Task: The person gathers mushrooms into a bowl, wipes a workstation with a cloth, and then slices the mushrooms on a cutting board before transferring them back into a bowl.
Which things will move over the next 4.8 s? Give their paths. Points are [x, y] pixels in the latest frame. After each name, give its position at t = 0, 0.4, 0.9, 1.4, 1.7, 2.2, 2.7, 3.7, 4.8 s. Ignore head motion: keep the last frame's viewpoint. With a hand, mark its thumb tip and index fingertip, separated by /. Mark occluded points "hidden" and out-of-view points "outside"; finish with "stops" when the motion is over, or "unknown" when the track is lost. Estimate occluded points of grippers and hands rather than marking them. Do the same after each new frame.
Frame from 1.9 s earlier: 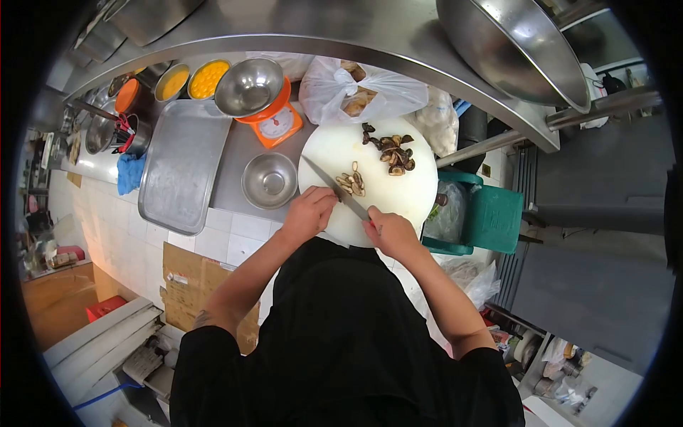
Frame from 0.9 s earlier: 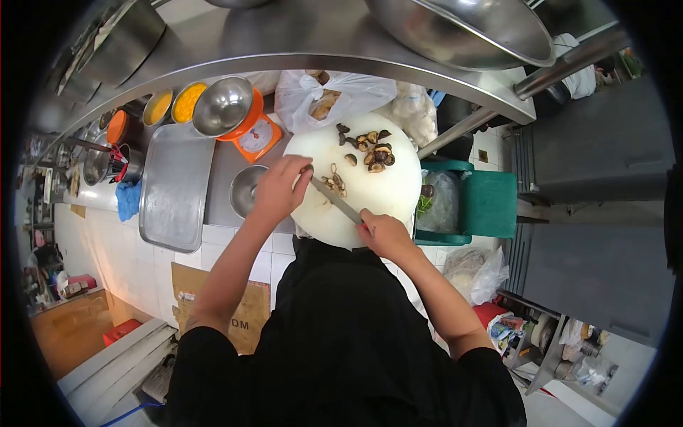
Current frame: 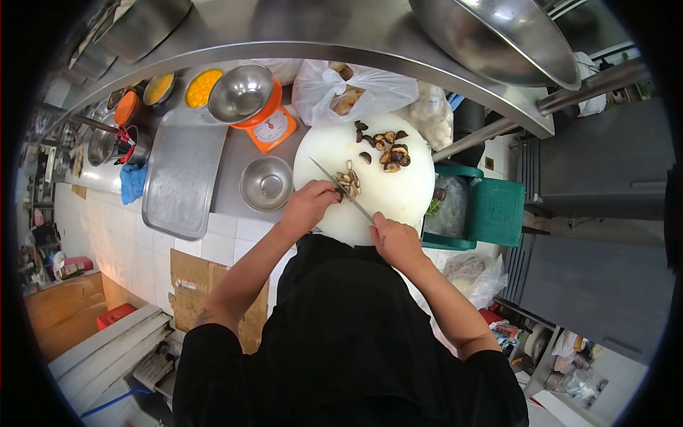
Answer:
dark shiitake mushroom piece: [365, 157] [365, 157] [365, 157] [365, 157] [365, 157] [365, 157] [370, 155] [337, 194] [338, 193]
left hand: [331, 201]/[337, 196] [330, 201]/[333, 199] [329, 203]/[332, 200] [327, 202]/[332, 200] [327, 201]/[331, 200] [329, 201]/[334, 198] [363, 160]/[370, 155] [325, 203]/[334, 199] [324, 203]/[335, 197]

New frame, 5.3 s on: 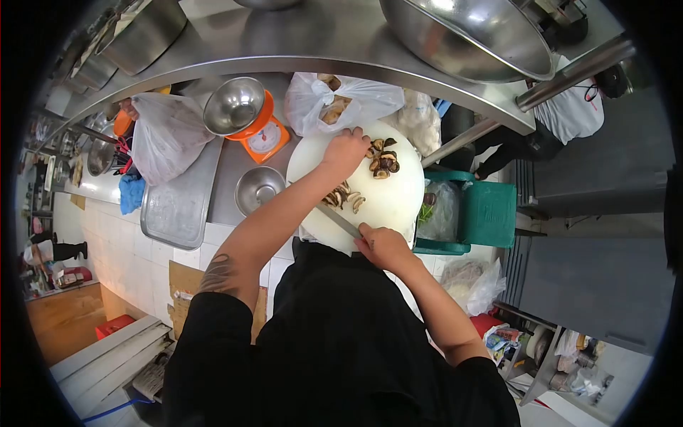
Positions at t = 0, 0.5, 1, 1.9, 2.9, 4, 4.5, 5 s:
kitchen knife with red handle: [335, 218] [344, 204] [343, 210] [340, 209] [333, 197] [331, 208] [336, 215] [340, 202]
dark shiitake mushroom piece: [335, 167] [320, 202] [328, 197] [326, 199] [324, 200] [321, 204] hidden hidden
left hand: [353, 149]/[359, 141] [321, 210]/[322, 196] [321, 210]/[326, 205] [319, 211]/[324, 209] [319, 211]/[322, 210] [317, 213]/[319, 210] [317, 214]/[319, 211] [320, 224]/[328, 210]
right hand: [357, 242]/[365, 237] [363, 234]/[372, 233] [367, 242]/[375, 237] [365, 239]/[372, 234] [356, 229]/[364, 226] [358, 237]/[364, 231] [359, 241]/[365, 235] [373, 243]/[366, 221]

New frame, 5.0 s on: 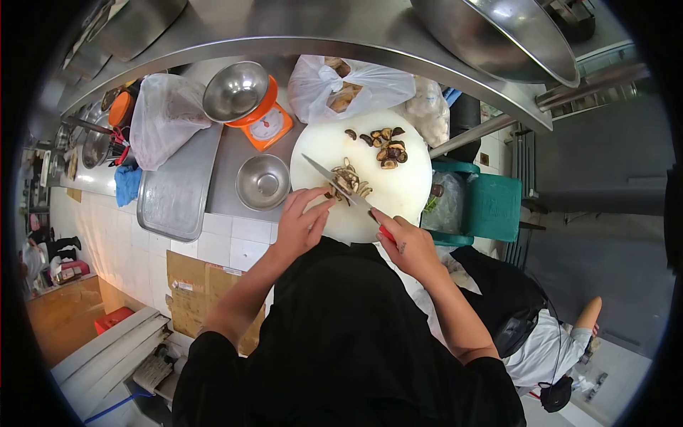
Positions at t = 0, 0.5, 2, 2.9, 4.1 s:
kitchen knife with red handle: [348, 193] [381, 221] [359, 216] [348, 209] [349, 211]
dark shiitake mushroom piece: [351, 135] [351, 135] [329, 145] [329, 193] [328, 195]
left hand: [327, 216]/[336, 201] [336, 206]/[345, 189] [331, 150]/[331, 146] [325, 203]/[327, 201] [322, 204]/[325, 200]
right hand: [381, 236]/[375, 213] [413, 256]/[404, 237] [384, 246]/[381, 234] [377, 241]/[384, 238] [375, 242]/[382, 236]

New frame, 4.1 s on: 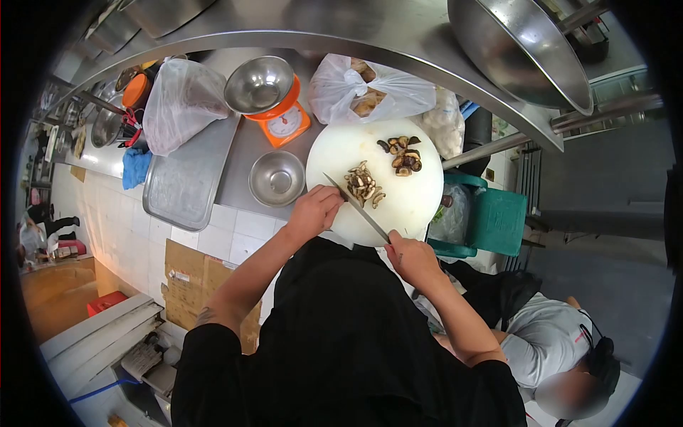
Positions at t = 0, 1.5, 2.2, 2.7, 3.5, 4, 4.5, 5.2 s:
kitchen knife with red handle: [363, 213] [368, 214] [362, 208] [354, 201] [356, 206] [362, 213] stops
dark shiitake mushroom piece: [383, 145] [381, 149] [343, 191] [344, 191] [341, 193] [340, 192] hidden hidden
left hand: [337, 205]/[339, 201] [376, 152]/[381, 145] [339, 201]/[342, 196] [339, 200]/[339, 197] [335, 200]/[338, 199] [334, 200]/[337, 199] [334, 200]/[335, 199] [385, 157]/[393, 151]
right hand: [386, 246]/[393, 240] [387, 242]/[393, 237] [386, 240]/[393, 237] [377, 236]/[383, 232] [377, 239]/[384, 233] [384, 245]/[392, 241] [381, 245]/[390, 241] [378, 244]/[386, 239]

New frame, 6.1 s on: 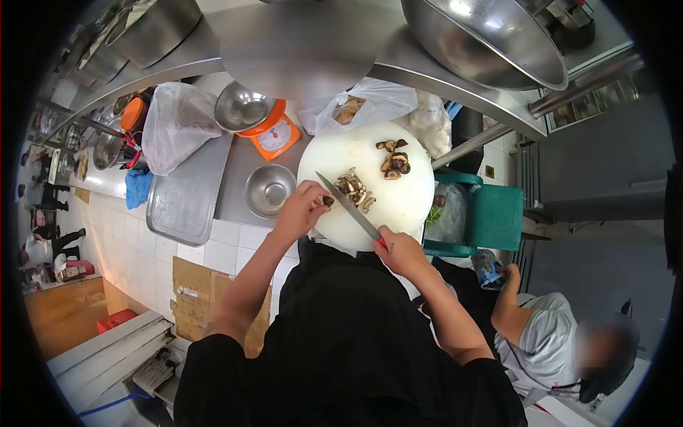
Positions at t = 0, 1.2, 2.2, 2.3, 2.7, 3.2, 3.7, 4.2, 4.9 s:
kitchen knife with red handle: [356, 215] [352, 214] [342, 208] [342, 208] [344, 209] [353, 214] [378, 228] [394, 248] [361, 233]
left hand: [327, 208]/[328, 198] [325, 211]/[329, 207] [323, 209]/[327, 206] [324, 210]/[327, 207] [324, 210]/[328, 207] [327, 222]/[334, 210] [341, 219]/[350, 205] [394, 166]/[399, 160] [376, 173]/[378, 167]
right hand: [375, 244]/[384, 241] [377, 245]/[384, 240] [367, 238]/[374, 233] [368, 237]/[375, 231] [368, 240]/[375, 235] [382, 248]/[375, 227] [409, 263]/[401, 244] [432, 284]/[425, 265] [387, 260]/[382, 246]

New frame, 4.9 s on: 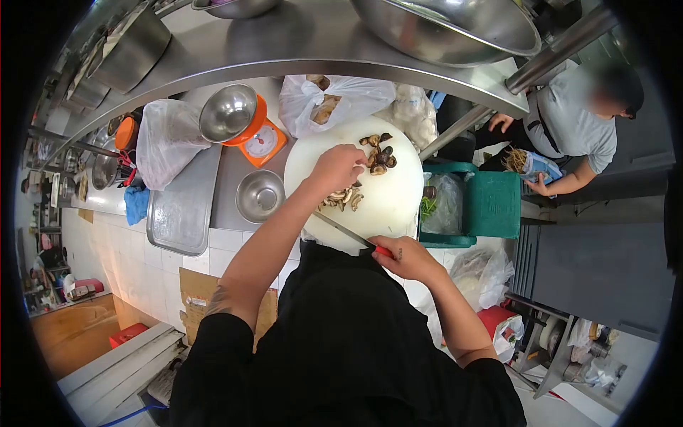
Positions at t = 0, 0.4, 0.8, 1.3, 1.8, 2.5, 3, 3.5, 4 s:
kitchen knife with red handle: [348, 232] [346, 234] [346, 219] [345, 216] [344, 216] [346, 215] [351, 220] [356, 216] [346, 219]
dark shiitake mushroom piece: [360, 162] [340, 164] [316, 166] [316, 206] [327, 207] stops
left hand: [360, 170]/[362, 163] [354, 184]/[364, 171] [321, 175]/[319, 170] [313, 211]/[315, 202] [317, 215]/[324, 210] [324, 215]/[322, 211] stops
right hand: [376, 257]/[371, 242] [371, 258]/[367, 244] [371, 250]/[369, 237] [371, 245]/[375, 240] [374, 246]/[381, 243] [373, 244]/[380, 241] [378, 249]/[385, 245] [382, 243]/[389, 239] [375, 248]/[382, 244]

